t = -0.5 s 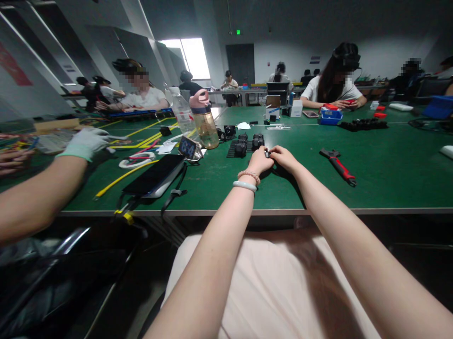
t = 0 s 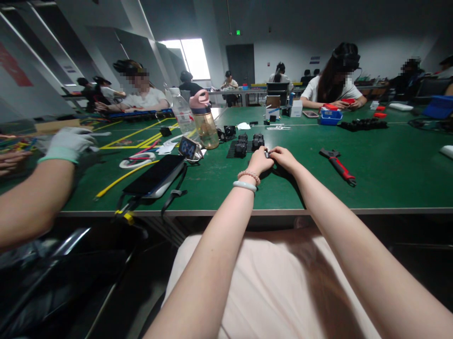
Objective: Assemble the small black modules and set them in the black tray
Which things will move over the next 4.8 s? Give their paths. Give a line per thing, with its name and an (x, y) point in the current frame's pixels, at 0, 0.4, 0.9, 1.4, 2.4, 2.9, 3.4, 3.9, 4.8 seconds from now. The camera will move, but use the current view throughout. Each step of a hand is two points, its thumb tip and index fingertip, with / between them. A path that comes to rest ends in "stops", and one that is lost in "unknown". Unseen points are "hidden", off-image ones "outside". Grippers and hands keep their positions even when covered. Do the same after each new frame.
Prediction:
left hand: (271, 163)/(269, 150) (271, 163)/(269, 150) (271, 163)/(268, 149) (271, 162)/(268, 150) (267, 150)/(267, 149) (265, 152)/(266, 150) (265, 151)/(265, 148) (269, 155)/(268, 147) (272, 162)/(268, 148)

